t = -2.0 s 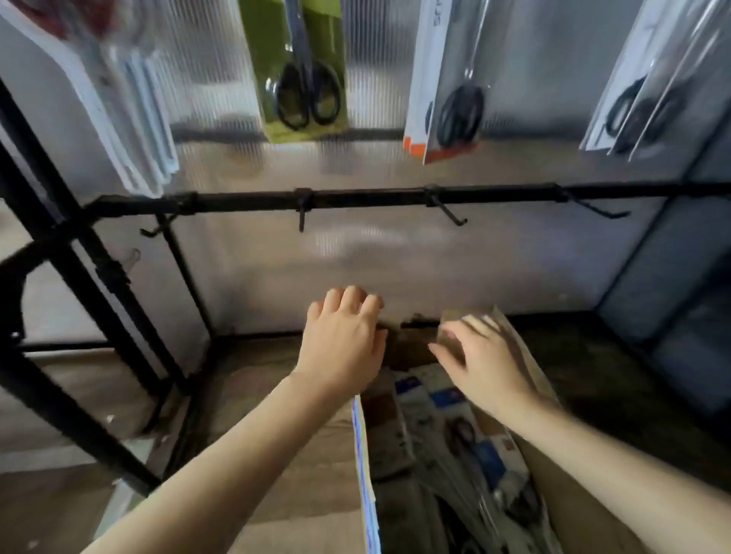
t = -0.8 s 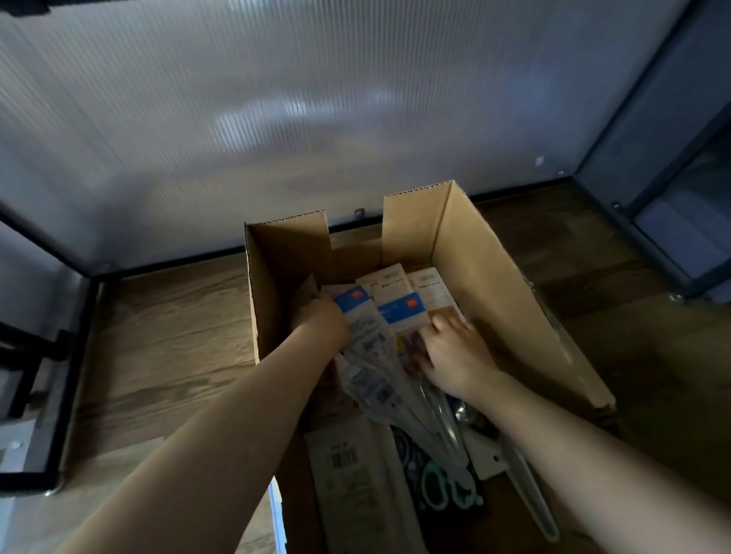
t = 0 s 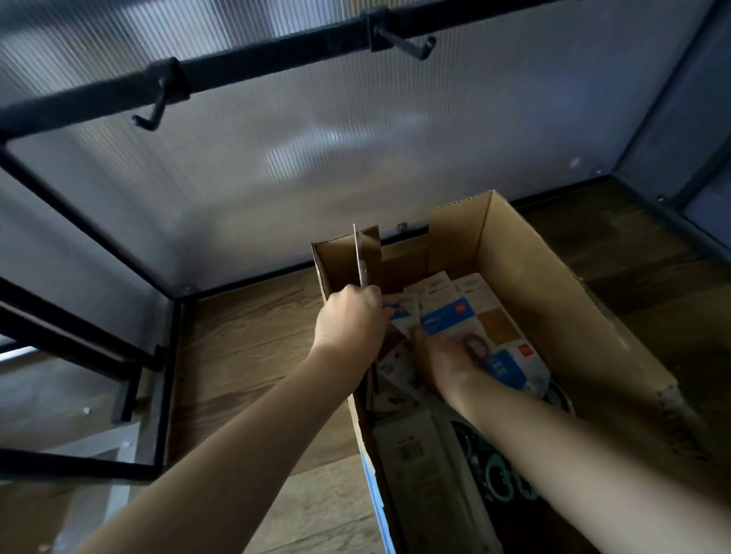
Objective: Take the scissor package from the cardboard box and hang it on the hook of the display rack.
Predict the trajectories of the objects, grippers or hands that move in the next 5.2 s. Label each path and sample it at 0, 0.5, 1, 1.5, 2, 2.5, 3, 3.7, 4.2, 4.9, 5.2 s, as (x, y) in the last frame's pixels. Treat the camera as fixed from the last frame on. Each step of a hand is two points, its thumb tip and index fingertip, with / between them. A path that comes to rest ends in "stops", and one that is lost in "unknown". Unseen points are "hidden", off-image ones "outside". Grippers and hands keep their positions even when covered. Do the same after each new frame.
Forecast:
white card pack of black scissors: (362, 274) (389, 262) (78, 199) hidden outside outside outside outside outside (177, 272) (190, 245)
blue-topped pack of small black scissors: (402, 318) (441, 285) (378, 207) (532, 97) (470, 159) (151, 228) (0, 281) (14, 278) (58, 216) (35, 212) (35, 212)
left hand: (383, 301)/(372, 299) (378, 263)/(350, 207) (137, 168)/(141, 224) outside outside/(141, 70) outside outside outside outside (131, 205)/(128, 260) (142, 183)/(132, 236)
right hand: (418, 342)/(417, 325) (420, 299)/(423, 294) (347, 199)/(352, 205) outside (454, 40)/(456, 40) (74, 130)/(68, 135) outside outside (22, 163)/(56, 171) (369, 227)/(366, 221) (372, 240)/(368, 237)

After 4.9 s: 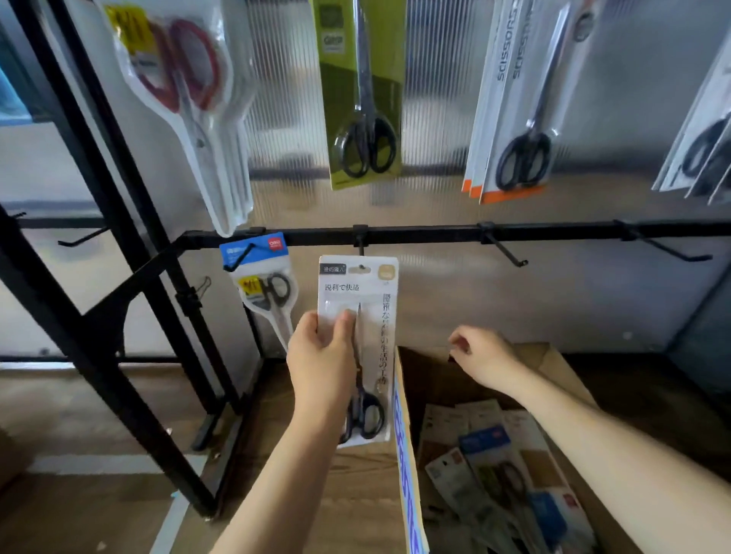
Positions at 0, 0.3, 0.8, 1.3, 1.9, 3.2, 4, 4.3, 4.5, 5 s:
white card pack of black scissors: (359, 348) (360, 334) (360, 328) (351, 313) (353, 343) (361, 283) stops
blue-and-white pack of small grey scissors: (471, 497) (471, 497) (471, 497) (471, 497) (471, 497) (471, 497) (492, 515) (482, 512) (482, 515) (506, 509)
blue-topped pack of red scissors: (503, 474) (503, 474) (503, 474) (503, 474) (503, 474) (503, 474) (506, 484) (499, 483) (497, 490) (538, 496)
left hand: (345, 306)/(339, 335) (347, 293)/(339, 322) (351, 293)/(345, 324) (342, 283)/(330, 317) (345, 288)/(328, 323) (370, 325)/(344, 334) (464, 456)/(454, 442) (453, 467)/(453, 464) (461, 470)/(461, 473) (480, 472)/(485, 473)
right hand: (451, 346)/(448, 341) (451, 356)/(447, 353) (440, 367)/(434, 358) (431, 367)/(426, 360) (429, 371)/(427, 367) (501, 415)/(492, 402) (520, 466)/(514, 448) (499, 457)/(487, 436) (497, 455)/(486, 427) (526, 452)/(530, 451)

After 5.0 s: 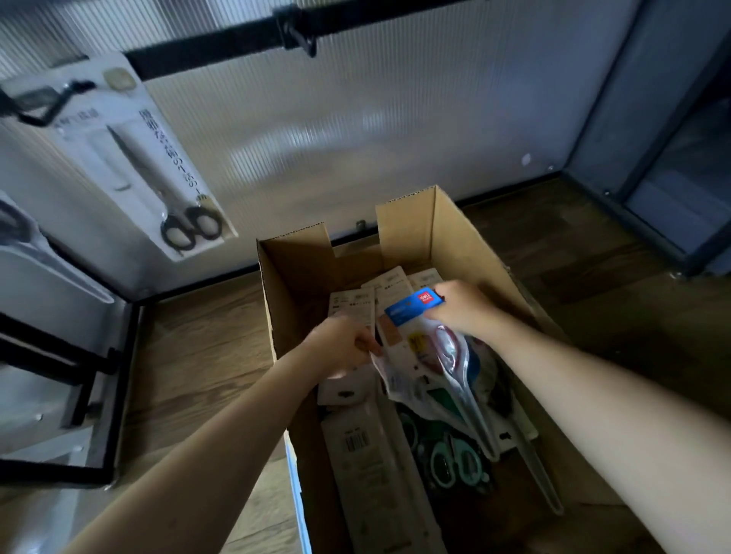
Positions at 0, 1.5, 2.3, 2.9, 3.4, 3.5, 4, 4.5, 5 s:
blue-and-white pack of small grey scissors: (400, 377) outside outside outside outside outside outside stops
blue-topped pack of red scissors: (440, 348) outside outside outside outside outside outside outside outside
left hand: (372, 350)/(380, 348) outside outside outside outside outside outside outside outside
right hand: (423, 313)/(427, 310) outside outside/(4, 179) outside/(6, 179) outside/(10, 180) outside/(6, 182) outside outside outside

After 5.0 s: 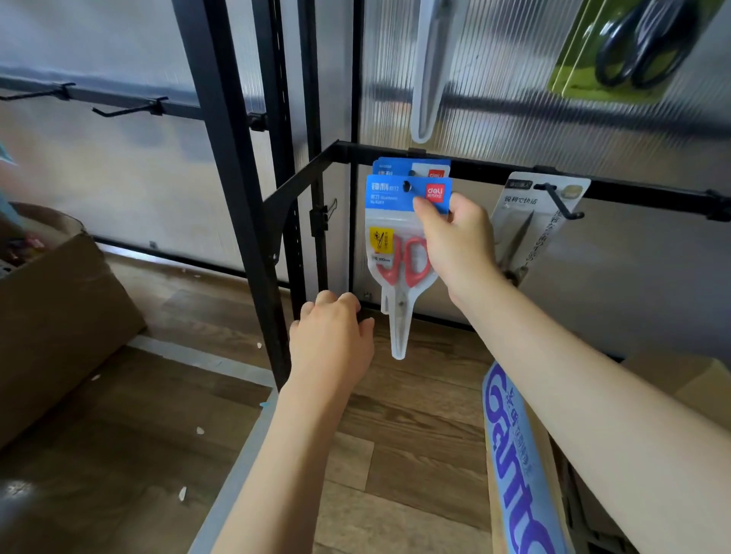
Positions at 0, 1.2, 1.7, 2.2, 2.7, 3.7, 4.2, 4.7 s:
blue-topped pack of red scissors: (404, 257) (376, 235) stops
green card pack of scissors: hidden outside outside outside outside (705, 382) outside outside
left hand: (369, 312)/(356, 299) (608, 473)/(616, 445) (578, 544)/(584, 517) (575, 548)/(577, 536) (581, 472)/(578, 463) (675, 427)/(659, 406) outside/(711, 404) outside
right hand: (420, 194)/(415, 200) (689, 471)/(677, 465) outside/(616, 552) outside outside/(636, 532) (700, 543)/(697, 552) outside outside

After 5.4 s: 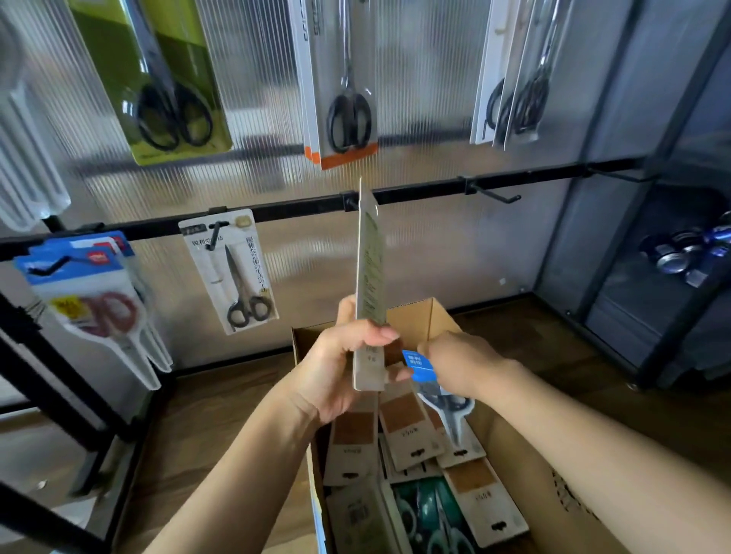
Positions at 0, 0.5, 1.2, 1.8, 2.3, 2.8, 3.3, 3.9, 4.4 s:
blue-and-white pack of large grey scissors: (443, 394) (338, 356) (244, 292) (242, 282) (202, 267) (105, 246) (34, 341) (44, 342) (65, 314)
green card pack of scissors: (369, 286) (270, 179) outside (133, 34) (161, 55) stops
left hand: (389, 346)/(394, 308) (212, 198)/(204, 200) outside/(59, 6) (63, 32)/(92, 53) (38, 278)/(40, 272) (14, 343)/(19, 335) outside outside (47, 371)/(51, 362)
right hand: (442, 366)/(435, 369) (356, 314)/(344, 316) (261, 251)/(256, 252) (248, 240)/(237, 231) (217, 207)/(215, 217) (126, 187)/(134, 201) (23, 282)/(13, 281) (45, 256)/(21, 262) (74, 257)/(82, 230)

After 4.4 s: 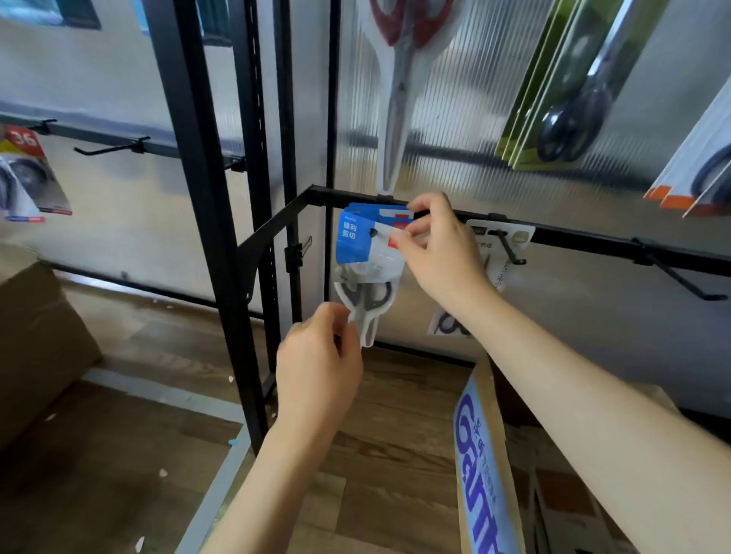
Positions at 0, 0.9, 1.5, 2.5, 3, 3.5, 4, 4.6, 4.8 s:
green card pack of scissors: hidden outside outside outside (685, 451) (652, 423) (709, 403) (714, 366) (716, 368)
green card pack of scissors: hidden hidden hidden outside outside outside (728, 493) outside outside
left hand: (347, 319)/(348, 312) (571, 502)/(570, 480) outside/(535, 551) (555, 528)/(563, 519) (562, 454)/(576, 460) (553, 448)/(566, 398) (568, 416)/(594, 376) (578, 400)/(590, 338) (586, 406)/(583, 349)
right hand: (394, 227)/(405, 205) (630, 523)/(612, 493) outside outside outside outside (672, 478)/(669, 491) (695, 361)/(687, 351) (701, 367)/(665, 363)

